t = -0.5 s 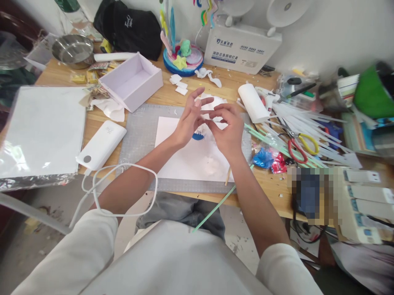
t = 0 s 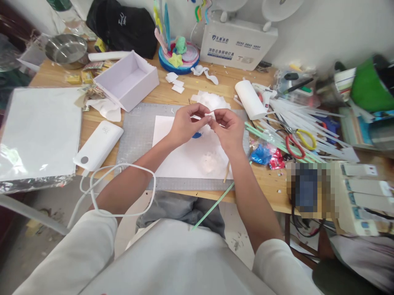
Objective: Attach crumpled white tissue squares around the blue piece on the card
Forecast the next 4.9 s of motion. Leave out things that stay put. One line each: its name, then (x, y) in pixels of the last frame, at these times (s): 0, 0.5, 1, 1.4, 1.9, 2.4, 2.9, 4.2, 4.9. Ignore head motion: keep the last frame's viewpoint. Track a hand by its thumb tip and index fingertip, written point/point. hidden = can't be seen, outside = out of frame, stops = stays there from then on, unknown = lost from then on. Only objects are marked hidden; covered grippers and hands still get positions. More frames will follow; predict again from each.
left hand: (209, 119)/(208, 115) (208, 115)/(205, 113) (211, 113)/(204, 112) (207, 112)/(205, 108) (213, 118)/(215, 106) (213, 117)/(216, 110) (213, 117)/(215, 110) (214, 118)/(211, 119) (206, 107)/(202, 114)
right hand: (207, 117)/(210, 116) (211, 115)/(211, 114) (211, 114)/(212, 113) (212, 115)/(212, 117) (211, 116)/(213, 116) (212, 115)/(214, 118) (212, 116)/(213, 118) (212, 118)/(213, 120) (222, 120)/(224, 120)

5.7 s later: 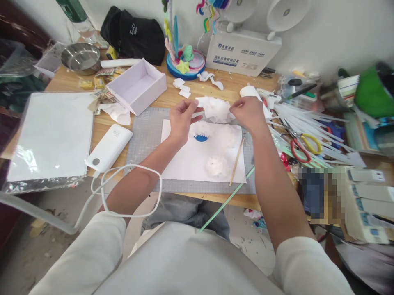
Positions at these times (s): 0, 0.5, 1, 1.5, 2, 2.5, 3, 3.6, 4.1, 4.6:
small white tissue square: (202, 102) (220, 117) (222, 119) (220, 119) (203, 101) (204, 102) (218, 118) stops
left hand: (200, 99)/(197, 106) (219, 118)/(219, 119) (222, 122)/(222, 122) (218, 115)/(216, 119) (197, 99)/(196, 107) (199, 101)/(199, 106) (219, 117)/(220, 119) (219, 119)/(220, 121) (216, 116)/(214, 119) (216, 119)/(214, 114)
right hand: (233, 110)/(233, 109) (219, 119)/(219, 118) (223, 119)/(223, 122) (225, 122)/(226, 124) (230, 114)/(231, 114) (233, 107)/(233, 108) (221, 117)/(219, 116) (222, 119)/(221, 118) (228, 118)/(229, 118) (222, 118)/(221, 118)

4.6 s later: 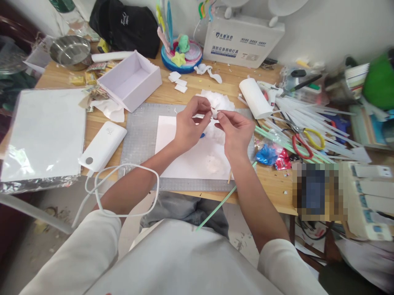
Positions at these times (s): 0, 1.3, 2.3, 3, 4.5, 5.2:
left hand: (212, 114)/(210, 108) (212, 115)/(209, 115) (216, 113)/(212, 112) (215, 111)/(214, 110) (218, 111)/(216, 115) (218, 111)/(216, 116)

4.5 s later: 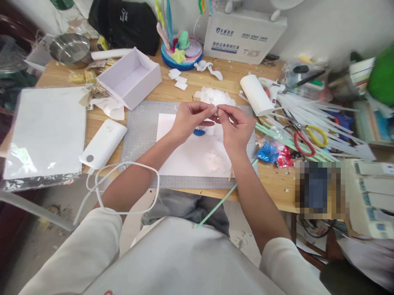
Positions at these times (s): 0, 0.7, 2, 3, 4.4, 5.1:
left hand: (219, 107)/(216, 112) (218, 108)/(217, 112) (219, 109)/(215, 114) (219, 109)/(217, 113) (213, 113)/(216, 115) (213, 112)/(215, 113)

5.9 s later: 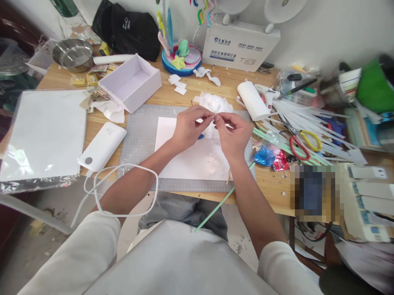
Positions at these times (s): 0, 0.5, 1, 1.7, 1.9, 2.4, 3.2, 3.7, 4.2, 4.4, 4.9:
small white tissue square: (215, 116) (215, 115) (214, 115) (213, 116) (211, 115) (204, 109) (212, 115) stops
left hand: (213, 118)/(215, 119) (212, 116)/(213, 117) (210, 115)/(210, 118) (212, 116)/(210, 118) (208, 115)/(207, 118) (200, 109)/(201, 113) (211, 115)/(214, 117) (212, 118)/(216, 118) (212, 118)/(214, 121) stops
right hand: (216, 116)/(214, 117) (219, 114)/(219, 117) (223, 111)/(222, 117) (225, 110)/(221, 114) (225, 110)/(221, 116) (228, 107)/(226, 109) (215, 116)/(215, 115) (216, 117)/(215, 117) stops

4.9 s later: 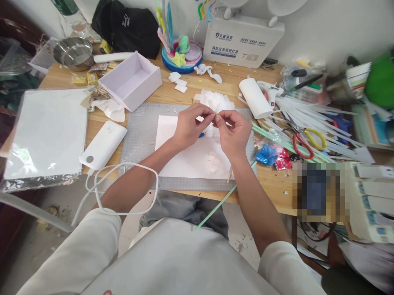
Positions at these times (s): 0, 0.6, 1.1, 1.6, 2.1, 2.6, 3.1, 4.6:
left hand: (212, 116)/(214, 118) (213, 116)/(214, 119) (214, 116)/(214, 117) (214, 118)/(216, 118) (214, 116)/(208, 115) (203, 108)/(210, 110) (218, 111)/(210, 113) (215, 114)/(213, 113)

